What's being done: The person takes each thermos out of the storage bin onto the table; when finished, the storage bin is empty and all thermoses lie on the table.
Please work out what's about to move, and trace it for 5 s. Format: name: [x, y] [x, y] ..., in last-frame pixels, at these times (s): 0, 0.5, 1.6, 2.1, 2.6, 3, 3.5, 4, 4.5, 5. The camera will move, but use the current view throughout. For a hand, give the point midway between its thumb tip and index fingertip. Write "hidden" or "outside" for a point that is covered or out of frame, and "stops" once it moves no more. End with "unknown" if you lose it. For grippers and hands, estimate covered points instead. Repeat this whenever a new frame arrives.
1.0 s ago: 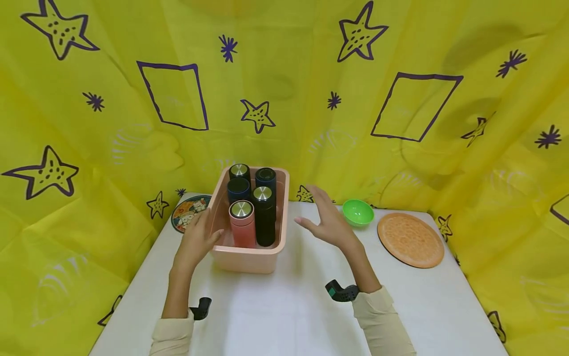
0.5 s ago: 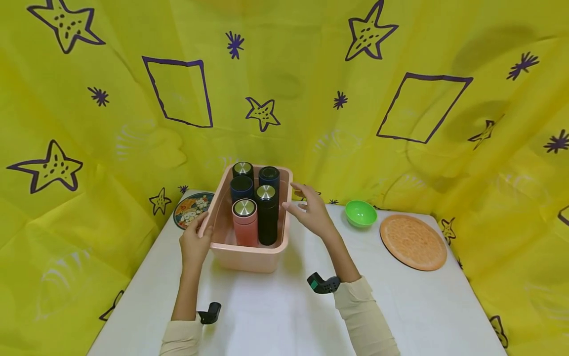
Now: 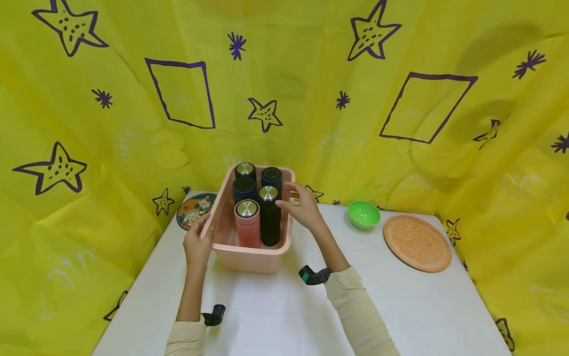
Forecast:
black thermos with silver lid: [270, 217] [270, 217] [270, 216] [270, 216] [271, 215] [270, 211] [271, 201] [278, 188] [303, 177] [323, 185]
right hand: [284, 193] [277, 193] [272, 197] [272, 198] [273, 197] [274, 192] [274, 182] [285, 167] [312, 157] [333, 165]

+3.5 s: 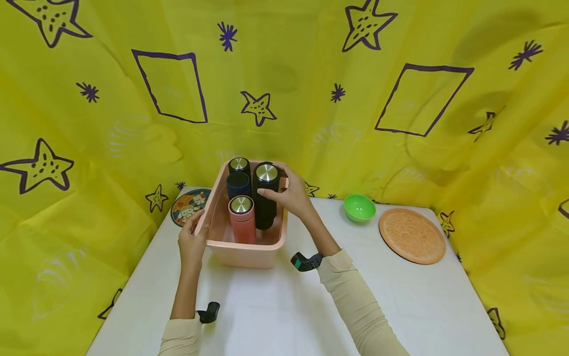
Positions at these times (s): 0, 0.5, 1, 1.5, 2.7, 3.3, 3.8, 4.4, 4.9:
black thermos with silver lid: [265, 197] [272, 184] [297, 173] [317, 181] [314, 202] stops
right hand: [269, 178] [279, 163] [306, 152] [328, 160] [323, 184] [321, 184] [322, 184] [324, 184] [328, 179]

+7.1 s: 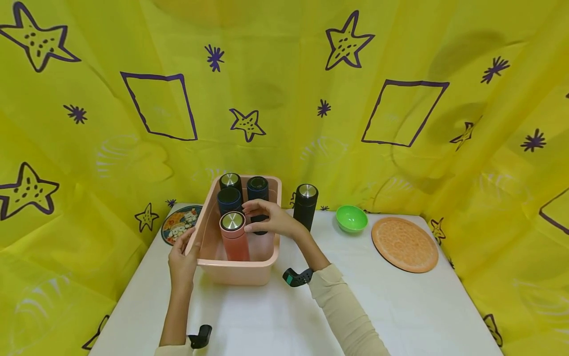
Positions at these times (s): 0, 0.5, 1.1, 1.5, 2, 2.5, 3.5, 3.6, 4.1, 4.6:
pink thermos: [235, 237] [235, 237] [235, 238] [235, 239] [235, 239] [235, 238] [241, 231] [241, 230] [246, 217] [264, 199]
right hand: [249, 218] [242, 222] [238, 225] [236, 226] [236, 227] [237, 226] [242, 214] [242, 212] [248, 194] [270, 173]

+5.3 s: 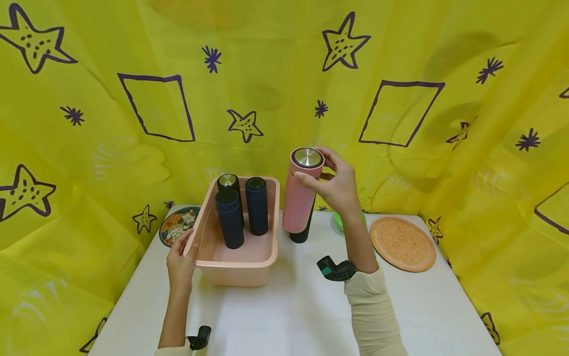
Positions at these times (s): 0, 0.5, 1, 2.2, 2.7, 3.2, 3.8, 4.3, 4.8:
pink thermos: [300, 191] [319, 199] [324, 209] [324, 218] stops
right hand: [310, 162] [327, 173] [333, 185] [331, 199] stops

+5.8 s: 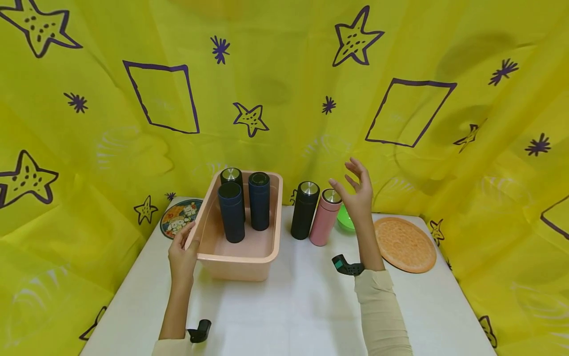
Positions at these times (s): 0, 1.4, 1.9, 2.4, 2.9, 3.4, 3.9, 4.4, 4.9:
right hand: [346, 170] [251, 185] [244, 190] [240, 193] [237, 197] [236, 197] [234, 198] stops

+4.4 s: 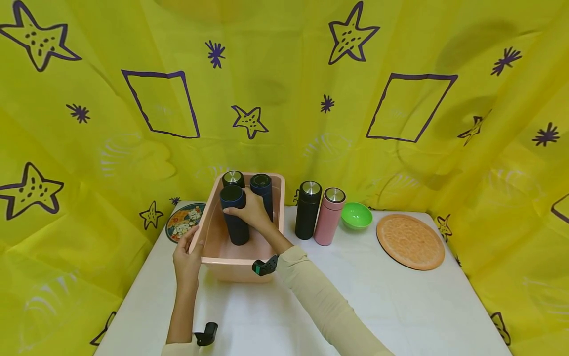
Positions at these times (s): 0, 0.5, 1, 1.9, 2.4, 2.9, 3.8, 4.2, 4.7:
navy blue thermos: [236, 216] [234, 217] [234, 219] [234, 207] [237, 194] [265, 187] [303, 197] [307, 208] [307, 222]
right hand: [236, 200] [233, 202] [235, 202] [234, 186] [240, 169] [269, 159] [311, 175] [315, 188] [314, 205]

